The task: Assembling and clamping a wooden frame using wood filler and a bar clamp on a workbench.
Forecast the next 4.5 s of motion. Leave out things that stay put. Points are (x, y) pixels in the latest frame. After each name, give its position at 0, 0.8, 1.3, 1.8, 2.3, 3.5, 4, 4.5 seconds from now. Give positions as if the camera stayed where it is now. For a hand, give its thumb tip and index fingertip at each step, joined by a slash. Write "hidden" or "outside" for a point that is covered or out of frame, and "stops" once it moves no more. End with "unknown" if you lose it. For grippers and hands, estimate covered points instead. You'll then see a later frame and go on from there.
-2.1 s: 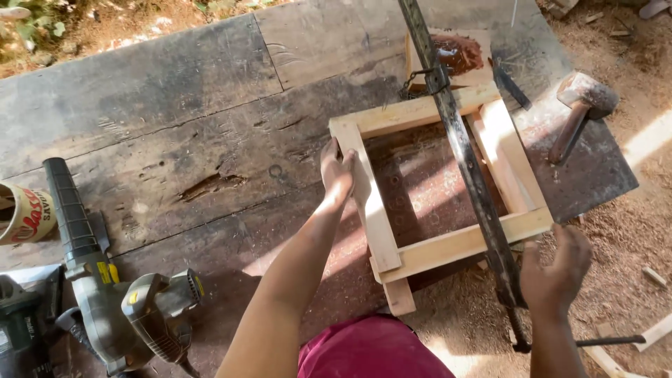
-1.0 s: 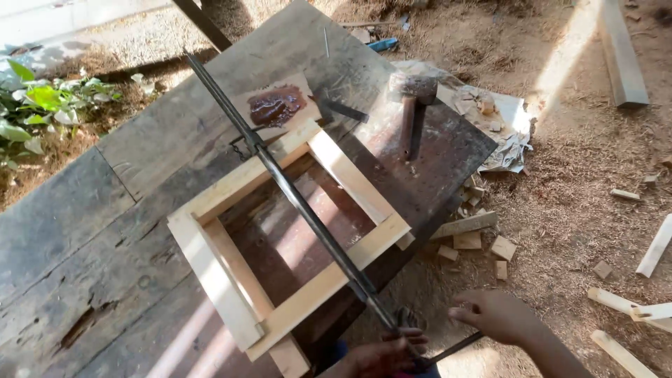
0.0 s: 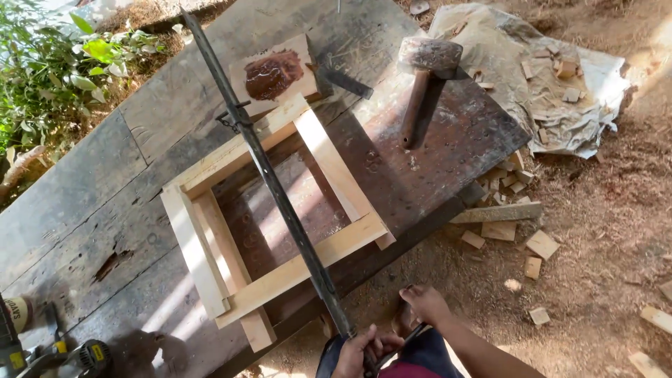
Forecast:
long black metal bar clamp: (281, 200) (279, 202) (278, 206) (271, 218) (274, 210) (280, 208) (275, 211) (273, 217)
left hand: (370, 324)/(374, 345) (374, 333)/(374, 334) (373, 345)/(380, 340) (330, 342)/(346, 305) (350, 310)/(346, 288) (380, 359)/(392, 349) unknown
right hand: (402, 291)/(407, 300) (398, 312)/(404, 322) (411, 340)/(423, 336) outside outside (419, 298)/(432, 291) (372, 322)/(375, 341) (372, 340)/(376, 346)

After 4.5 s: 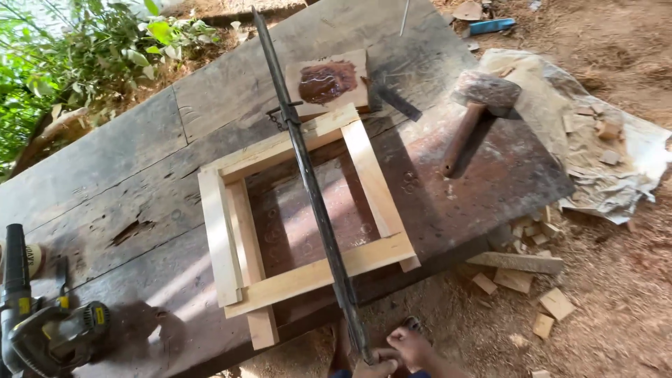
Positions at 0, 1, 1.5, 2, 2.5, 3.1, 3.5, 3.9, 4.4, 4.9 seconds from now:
long black metal bar clamp: (313, 194) (303, 174) stops
wooden mallet: (478, 107) (478, 107) (480, 97) (572, 77) (552, 55) (450, 91) (510, 81) (453, 122) (504, 213) (481, 211)
right hand: (391, 333)/(392, 340) (422, 219)/(433, 224) (448, 140)/(475, 128) (521, 127)/(519, 134) (505, 108)/(507, 114) (448, 145)/(452, 148) (472, 137)/(470, 141) (444, 181)/(443, 182) (478, 242)/(491, 243) (461, 244)/(471, 232)

